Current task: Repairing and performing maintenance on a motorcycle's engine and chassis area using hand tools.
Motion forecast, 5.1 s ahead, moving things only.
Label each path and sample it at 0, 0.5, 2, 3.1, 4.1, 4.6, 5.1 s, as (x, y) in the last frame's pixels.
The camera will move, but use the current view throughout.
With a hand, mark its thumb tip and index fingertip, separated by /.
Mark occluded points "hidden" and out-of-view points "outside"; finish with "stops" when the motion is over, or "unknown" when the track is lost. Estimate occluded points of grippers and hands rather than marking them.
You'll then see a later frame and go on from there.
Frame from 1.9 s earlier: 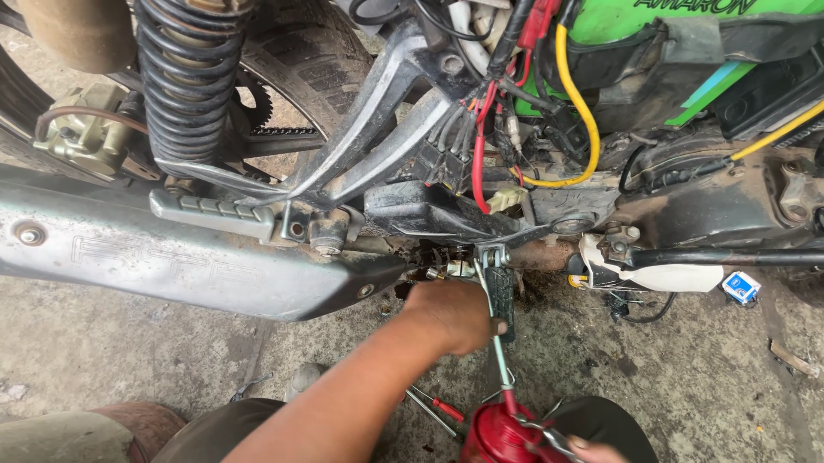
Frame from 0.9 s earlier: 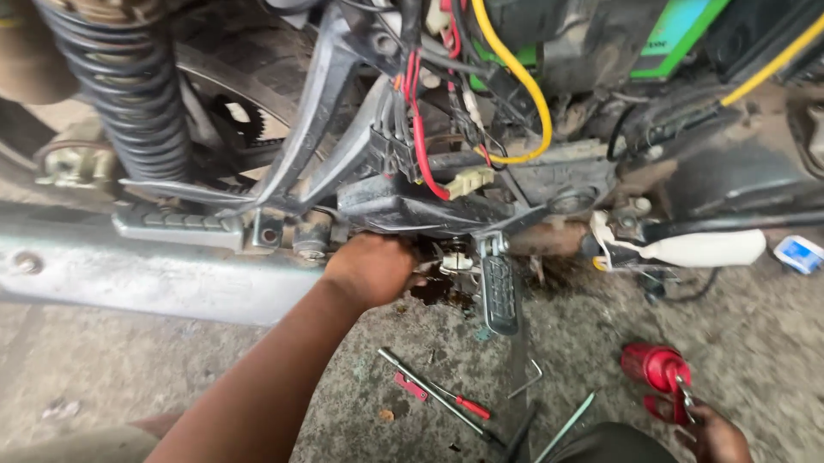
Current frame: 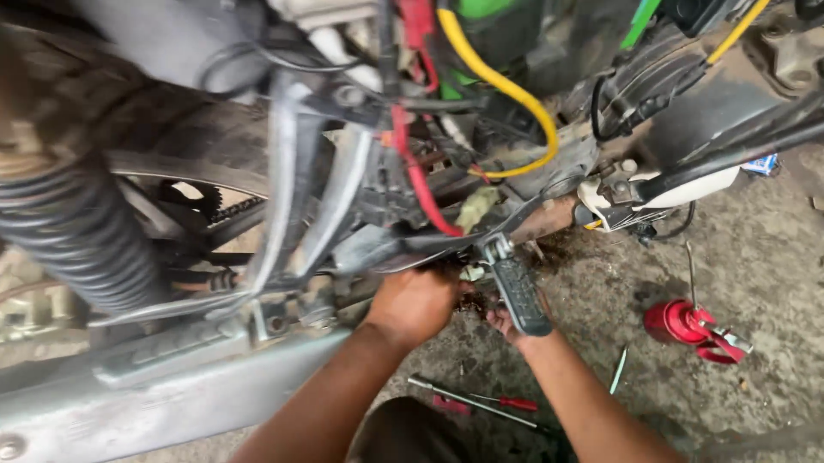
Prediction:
curved metal pedal lever: (482, 278) (571, 256) (573, 350) (703, 438) (580, 334) (552, 328) (537, 287)
left hand: (450, 292)/(446, 285) (458, 305)/(458, 298) (408, 266)/(419, 216) (403, 217)/(426, 201) (422, 244)/(444, 241) (454, 300)/(450, 282) (459, 294)/(449, 274)
right hand: (513, 272)/(499, 278) (593, 238)/(559, 246) (567, 307)/(564, 317) (700, 415)/(704, 409) (585, 346)/(595, 320) (569, 330)/(567, 329) (549, 296)/(540, 281)

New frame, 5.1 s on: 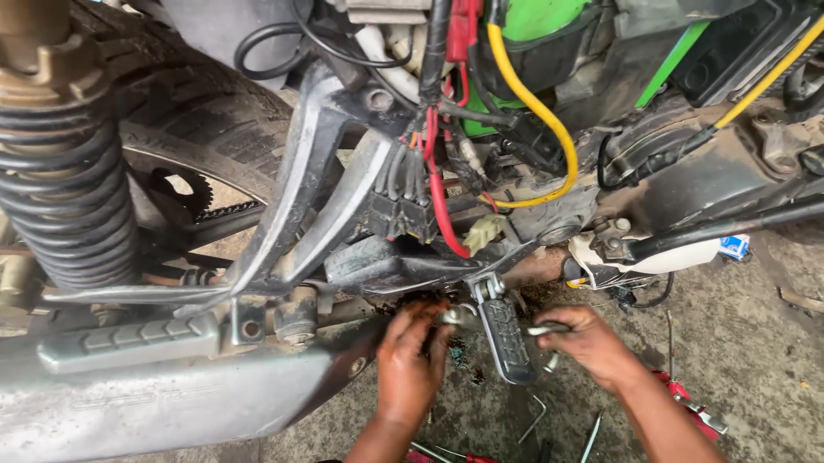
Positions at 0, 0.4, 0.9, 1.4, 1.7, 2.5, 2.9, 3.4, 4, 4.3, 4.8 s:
curved metal pedal lever: (533, 331) (515, 323) (514, 325) (513, 324) (514, 320) (511, 319) (478, 322) (511, 320) (463, 309) (467, 312) (465, 322)
right hand: (539, 345)/(532, 329) (513, 342)/(504, 321) (499, 343)/(497, 327) (493, 341)/(494, 322) (493, 337)/(499, 316) (502, 327)/(502, 311) (500, 321)/(499, 305) (494, 329)/(496, 310) (505, 316)/(502, 299) (504, 313)/(495, 304) (498, 330)/(493, 310)

